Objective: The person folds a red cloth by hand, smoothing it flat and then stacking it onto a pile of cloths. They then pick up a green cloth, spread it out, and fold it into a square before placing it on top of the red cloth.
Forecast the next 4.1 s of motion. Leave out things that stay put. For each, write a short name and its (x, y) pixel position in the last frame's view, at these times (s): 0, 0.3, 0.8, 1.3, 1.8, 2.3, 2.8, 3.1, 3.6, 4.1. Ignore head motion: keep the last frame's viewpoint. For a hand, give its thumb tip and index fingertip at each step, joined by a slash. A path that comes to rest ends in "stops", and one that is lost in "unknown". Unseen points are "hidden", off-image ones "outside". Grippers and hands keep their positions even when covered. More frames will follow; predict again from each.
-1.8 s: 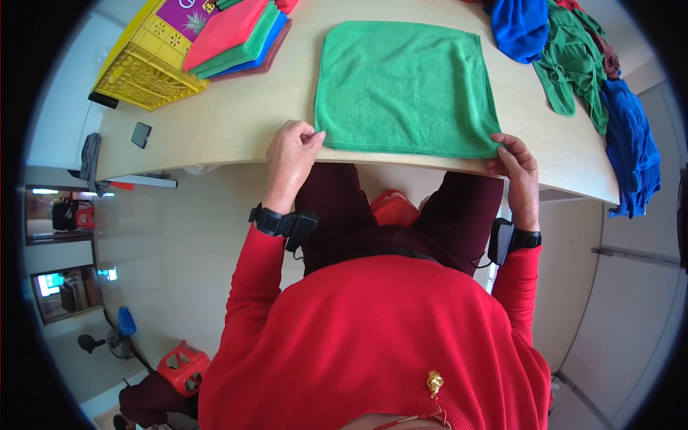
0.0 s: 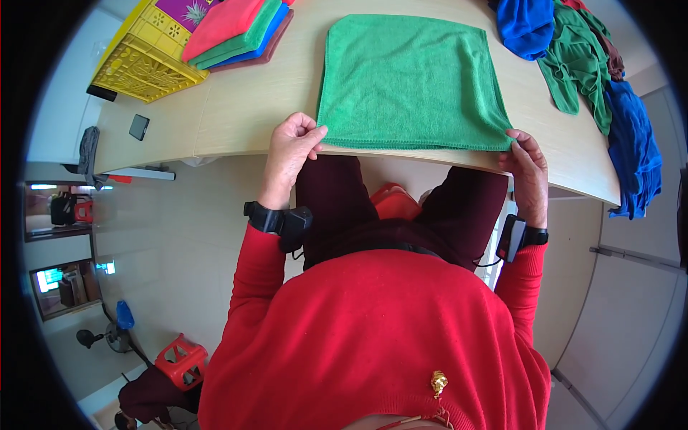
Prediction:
green cloth: (411, 84) (410, 83) (413, 82) (417, 60) (427, 67) outside (406, 73) (405, 91) (403, 96) (403, 96)
left hand: (325, 126)/(317, 130) (323, 126)/(313, 130) (321, 136)/(323, 122) (288, 78)/(287, 74) outside outside (304, 132)/(307, 125) (304, 150)/(307, 143) (308, 59)/(301, 61) (333, 38)/(328, 43)

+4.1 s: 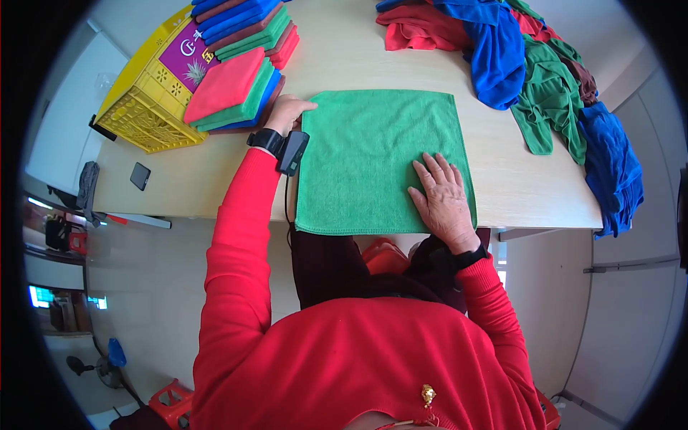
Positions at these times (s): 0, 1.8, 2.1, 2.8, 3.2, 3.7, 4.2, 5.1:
left hand: (317, 105)/(313, 110) (320, 115)/(319, 99) (294, 142)/(287, 140) (298, 201)/(287, 209) (314, 188)/(309, 179) (349, 189)/(344, 158) (320, 175)/(312, 147) (358, 132)/(347, 111)

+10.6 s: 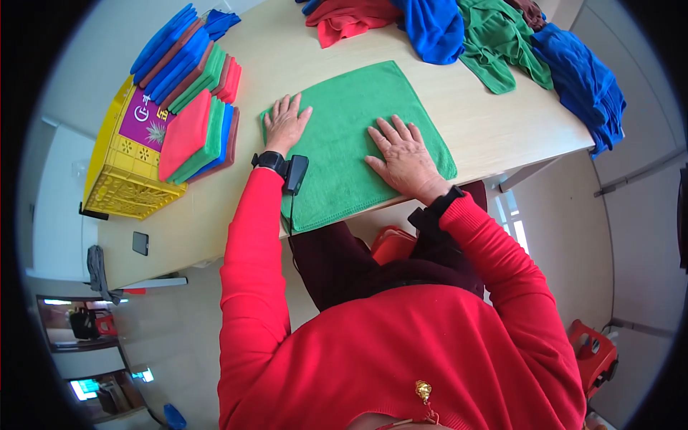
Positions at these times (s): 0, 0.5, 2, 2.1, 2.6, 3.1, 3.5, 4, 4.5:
left hand: (310, 109)/(296, 93) (325, 187)/(313, 158) (398, 100)/(391, 78) (399, 99)/(393, 76) (396, 98)/(388, 75) (354, 138)/(341, 113) (294, 155)/(280, 135) (325, 115)/(313, 98) (293, 124)/(278, 110)

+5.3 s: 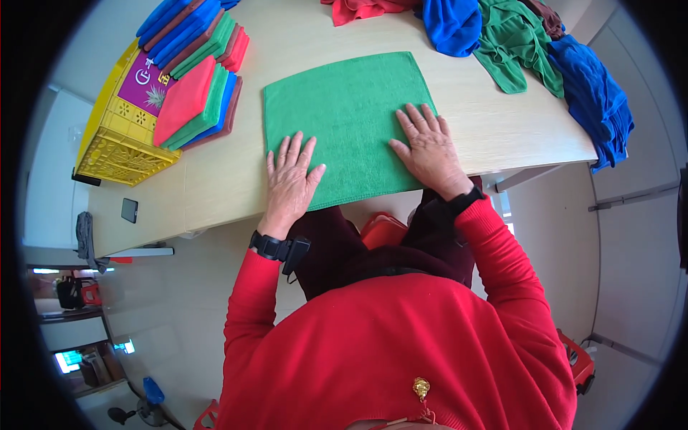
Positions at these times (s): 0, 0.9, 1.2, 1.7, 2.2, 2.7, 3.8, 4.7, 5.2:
green cloth: (353, 129) (349, 131) (345, 151) (345, 126) (346, 126) (341, 127) (341, 133) (349, 126) (349, 124)
left hand: (322, 168)/(310, 139) (278, 209)/(281, 197) (274, 221)/(270, 217) (273, 124)/(270, 126) (268, 160)/(250, 144) (270, 176)/(252, 156) (370, 183)/(371, 152) (345, 110)/(342, 97) (349, 102)/(340, 95)
right hand: (394, 142)/(402, 111) (435, 178)/(418, 158) (437, 180)/(428, 172) (394, 88)/(399, 87) (433, 107)/(434, 100) (425, 129)/(419, 114) (403, 160)/(393, 140) (380, 184)/(375, 153) (380, 182)/(376, 153)

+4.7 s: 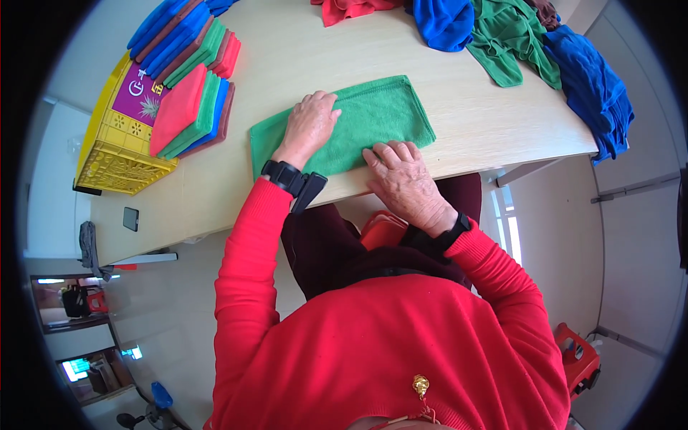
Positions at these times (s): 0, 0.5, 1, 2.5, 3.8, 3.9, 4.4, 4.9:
green cloth: (342, 127) (342, 125) (343, 130) (335, 129) (319, 138) (319, 138) (319, 138) (314, 157)
left hand: (337, 111)/(333, 98) (340, 103)/(332, 96) (344, 127)/(340, 105) (264, 167)/(247, 151) (273, 172)/(255, 164) (275, 174)/(256, 165) (274, 185)/(255, 175) (279, 216)/(269, 213)
right hand: (374, 185)/(367, 153) (373, 183)/(369, 153) (367, 171)/(364, 142) (419, 129)/(423, 102) unknown

